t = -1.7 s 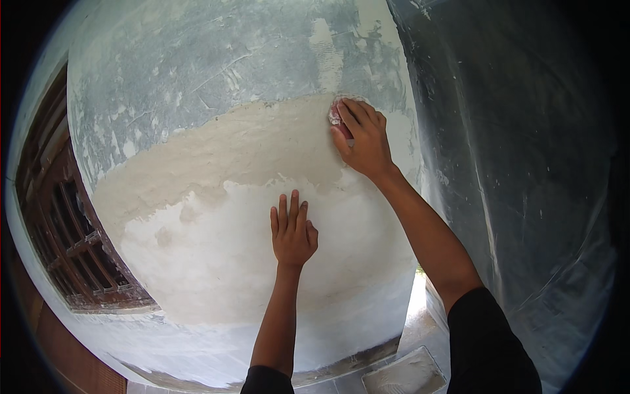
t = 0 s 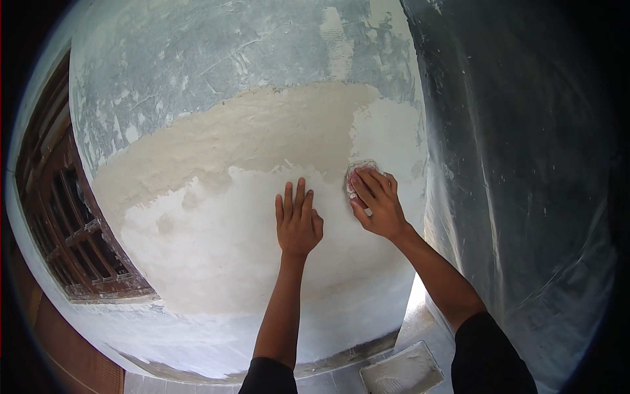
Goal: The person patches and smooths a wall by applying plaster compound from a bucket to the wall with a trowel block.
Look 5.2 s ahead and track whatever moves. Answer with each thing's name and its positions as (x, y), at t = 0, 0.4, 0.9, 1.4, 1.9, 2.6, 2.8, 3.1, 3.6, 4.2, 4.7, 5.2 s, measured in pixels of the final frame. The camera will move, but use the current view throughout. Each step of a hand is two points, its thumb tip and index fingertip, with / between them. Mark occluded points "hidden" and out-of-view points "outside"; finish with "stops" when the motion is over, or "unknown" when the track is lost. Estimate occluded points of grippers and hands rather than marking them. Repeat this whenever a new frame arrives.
red plastic putty scraper: (361, 184) (344, 150) (339, 133) (334, 117) (381, 320) (387, 393) (384, 393) (383, 393) (382, 392) outside outside (390, 391)
left hand: (311, 211)/(309, 192) (310, 212)/(307, 194) (310, 210)/(308, 192) (310, 211)/(306, 192) (325, 265)/(323, 249) outside/(368, 392) outside/(364, 389) outside/(363, 389) outside/(363, 391) outside/(359, 391) outside/(358, 391) unknown
right hand: (353, 192)/(354, 167) (339, 168)/(341, 141) (332, 156)/(334, 129) (327, 141)/(329, 113) (374, 327)/(376, 316) outside/(385, 392) outside/(383, 390) outside/(381, 389) outside/(377, 390) outside outside/(379, 393) outside/(385, 390)

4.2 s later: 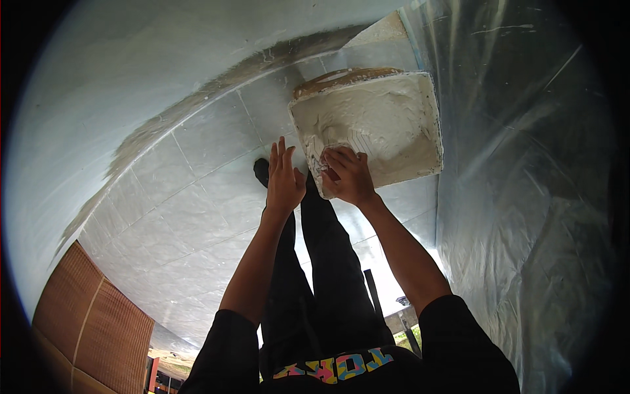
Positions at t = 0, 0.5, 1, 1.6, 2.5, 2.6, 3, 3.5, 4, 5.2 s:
red plastic putty scraper: (334, 164) (336, 159) (347, 150) (369, 168) hidden hidden hidden hidden hidden hidden
right hand: (323, 173)/(325, 156) (327, 170)/(328, 153) (334, 160)/(340, 146) (386, 151)/(363, 141) unknown

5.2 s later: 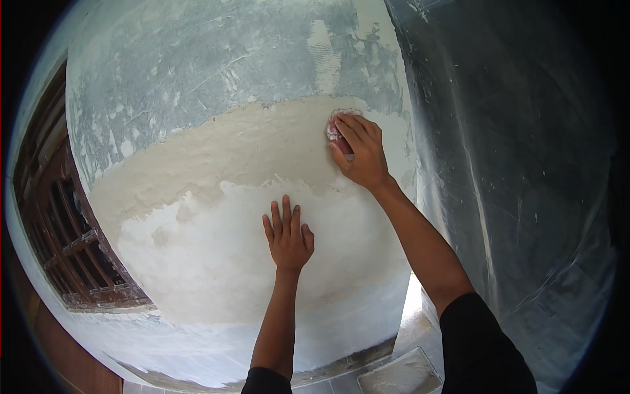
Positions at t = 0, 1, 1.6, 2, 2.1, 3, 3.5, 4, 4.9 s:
red plastic putty scraper: (342, 134) (340, 175) (345, 201) (342, 170) (348, 198) (344, 181) (340, 187) (348, 185) (322, 134)
right hand: (333, 152)/(336, 127) (335, 187)/(338, 163) (339, 213)/(338, 190) (337, 187)/(336, 164) (341, 207)/(339, 186) (339, 194)/(337, 173) (333, 195)/(334, 173) (343, 197)/(342, 175) (318, 157)/(319, 132)

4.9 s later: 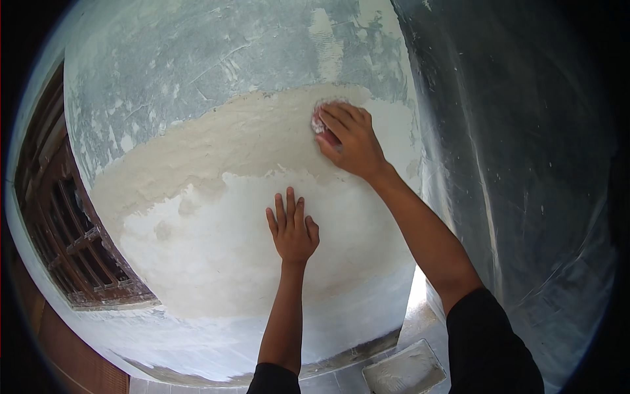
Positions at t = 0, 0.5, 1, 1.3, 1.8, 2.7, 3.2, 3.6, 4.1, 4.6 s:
red plastic putty scraper: (328, 123) (353, 116) (351, 103) (347, 202) (342, 225) (376, 359) (391, 393) (383, 392) outside outside
left hand: (304, 219)/(297, 201) (306, 220)/(299, 203) (307, 220)/(300, 202) (303, 220)/(297, 203) (303, 219)/(297, 203) (331, 310)/(329, 291) outside/(363, 392) outside/(365, 389) outside/(363, 390) outside/(359, 392)
right hand: (324, 147)/(324, 121) (342, 138)/(345, 115) (342, 127)/(346, 103) (338, 215)/(339, 193) (335, 233)/(333, 212) (373, 364)/(375, 354) outside/(386, 391) outside/(377, 391) outside outside

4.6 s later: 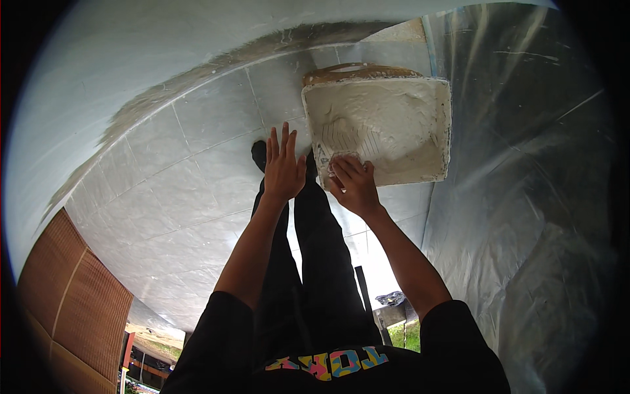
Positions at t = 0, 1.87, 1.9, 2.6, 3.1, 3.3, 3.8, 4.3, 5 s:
red plastic putty scraper: (341, 169) (378, 157) (386, 155) hidden hidden hidden hidden hidden hidden
left hand: (302, 156)/(293, 131) (291, 147)/(275, 115) (298, 145)/(281, 111) unknown
right hand: (332, 179)/(334, 163) (402, 142)/(380, 129) (412, 143)/(388, 126) unknown

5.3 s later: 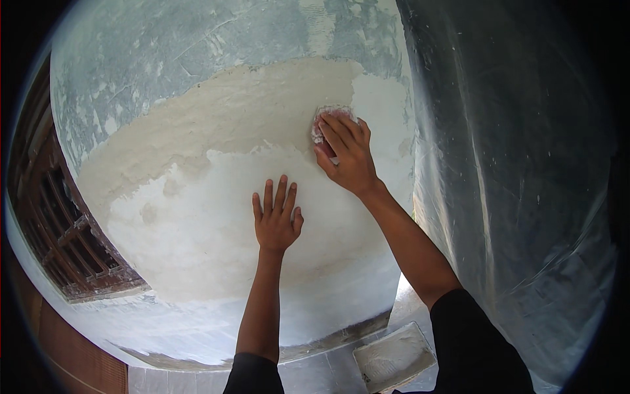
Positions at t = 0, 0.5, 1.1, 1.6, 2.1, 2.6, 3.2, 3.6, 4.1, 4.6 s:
red plastic putty scraper: (331, 133) (336, 138) (331, 170) (331, 182) (341, 168) (326, 129) (317, 165) (329, 95) (306, 112) (287, 116)
right hand: (318, 158)/(321, 132) (323, 162)/(326, 137) (320, 189)/(321, 167) (319, 199)/(321, 177) (329, 185)/(332, 163) (317, 146)/(322, 121) (308, 180)/(312, 158) (317, 117)/(323, 92) (294, 139)/(296, 111) (277, 146)/(277, 117)

